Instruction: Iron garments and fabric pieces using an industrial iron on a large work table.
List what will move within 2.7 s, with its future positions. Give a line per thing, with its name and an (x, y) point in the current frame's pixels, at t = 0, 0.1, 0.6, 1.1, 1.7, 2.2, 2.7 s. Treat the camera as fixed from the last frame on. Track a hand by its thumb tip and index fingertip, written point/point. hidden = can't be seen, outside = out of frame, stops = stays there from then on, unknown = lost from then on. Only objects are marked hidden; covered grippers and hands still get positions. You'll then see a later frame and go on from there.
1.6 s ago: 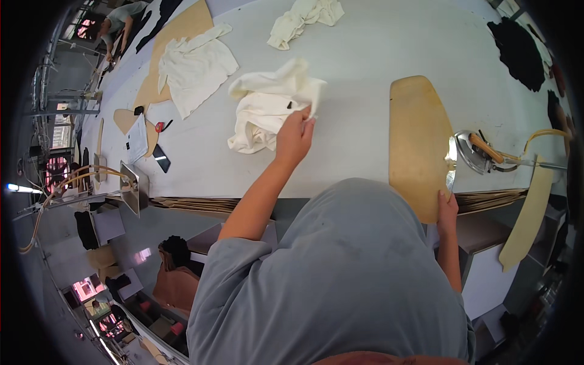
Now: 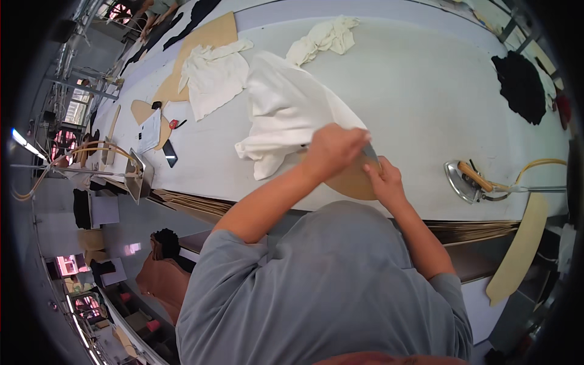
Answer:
white knit garment: (287, 114) (285, 92) (321, 111) (335, 120) (373, 125) (357, 136) (351, 134)
tan wooden shaping board: (351, 179) (358, 175) (342, 166) (347, 170) (380, 68) (363, 85) (369, 117)
left hand: (352, 135)/(353, 130) (361, 135)/(361, 122) (278, 91)/(265, 70) (291, 110)/(298, 113) (333, 108)/(339, 110) (324, 72)/(329, 66) (324, 175)/(320, 158)
right hand: (373, 174)/(375, 173) (365, 157)/(367, 154) (355, 106)/(363, 81) (384, 108)/(384, 100) (423, 94)/(419, 92) (395, 100)/(398, 77) (396, 54)/(413, 63)

